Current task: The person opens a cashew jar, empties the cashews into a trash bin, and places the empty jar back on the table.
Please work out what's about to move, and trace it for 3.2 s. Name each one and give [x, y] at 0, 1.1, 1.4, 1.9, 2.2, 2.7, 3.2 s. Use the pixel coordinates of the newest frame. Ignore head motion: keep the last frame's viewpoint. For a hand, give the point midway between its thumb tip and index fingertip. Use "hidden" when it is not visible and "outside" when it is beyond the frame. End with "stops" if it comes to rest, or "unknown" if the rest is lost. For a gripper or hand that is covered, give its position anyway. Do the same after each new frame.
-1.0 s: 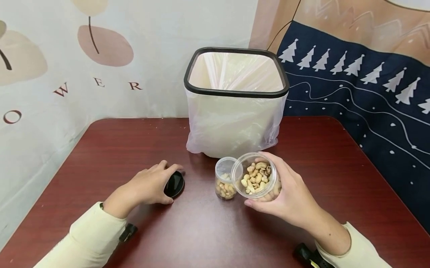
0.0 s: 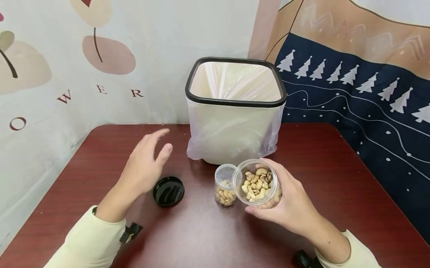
wide clear plastic cashew jar: [257, 184] [264, 178] [276, 156] [285, 117] [284, 87] [277, 58] [269, 53]
left hand: [164, 136] [184, 92] [185, 94] [188, 98] [189, 99] [190, 100] [191, 103]
right hand: [246, 185] [254, 179] [264, 157] [273, 117] [271, 86] [267, 58] [259, 52]

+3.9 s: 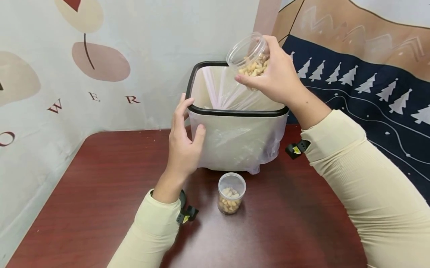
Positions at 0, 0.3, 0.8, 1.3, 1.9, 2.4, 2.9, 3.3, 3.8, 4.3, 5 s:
wide clear plastic cashew jar: [250, 58] [250, 59] [244, 72] [244, 78] stops
right hand: [242, 57] [242, 59] [238, 71] [236, 77] stops

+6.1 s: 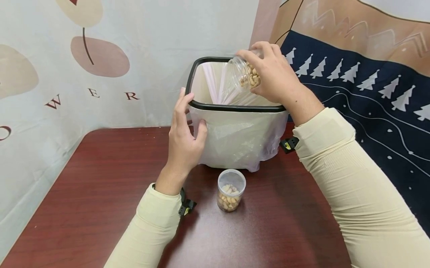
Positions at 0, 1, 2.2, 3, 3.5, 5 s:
right hand: [239, 71] [239, 72] [242, 69] [240, 69] [242, 68] [239, 61]

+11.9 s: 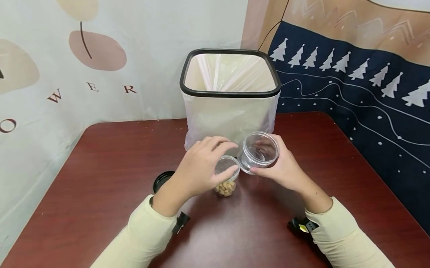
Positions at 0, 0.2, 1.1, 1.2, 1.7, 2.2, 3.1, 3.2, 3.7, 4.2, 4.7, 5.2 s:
wide clear plastic cashew jar: [258, 153] [258, 156] [254, 169] stops
left hand: [231, 157] [234, 165] [232, 171] [232, 171] [231, 170] [231, 170] [229, 170] [229, 170] [227, 167] [228, 166] [229, 168] [232, 170]
right hand: [250, 153] [249, 156] [244, 169] [244, 170] [244, 171] [244, 173] [246, 172] [246, 171] [250, 163] [250, 159] [239, 169] [230, 182]

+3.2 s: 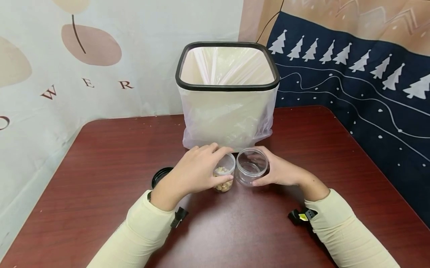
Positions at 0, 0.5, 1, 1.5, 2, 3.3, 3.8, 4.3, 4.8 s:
small nut jar with translucent lid: [224, 172] [222, 172] [223, 171] [223, 176] [226, 179] [235, 191] [235, 191] [235, 189] [236, 184]
left hand: [227, 166] [225, 163] [226, 162] [226, 164] [229, 166] [244, 188] [241, 189] [241, 184] [242, 178]
right hand: [245, 167] [248, 159] [248, 154] [236, 165] [228, 178] [219, 205] [220, 203] [219, 195] [224, 186]

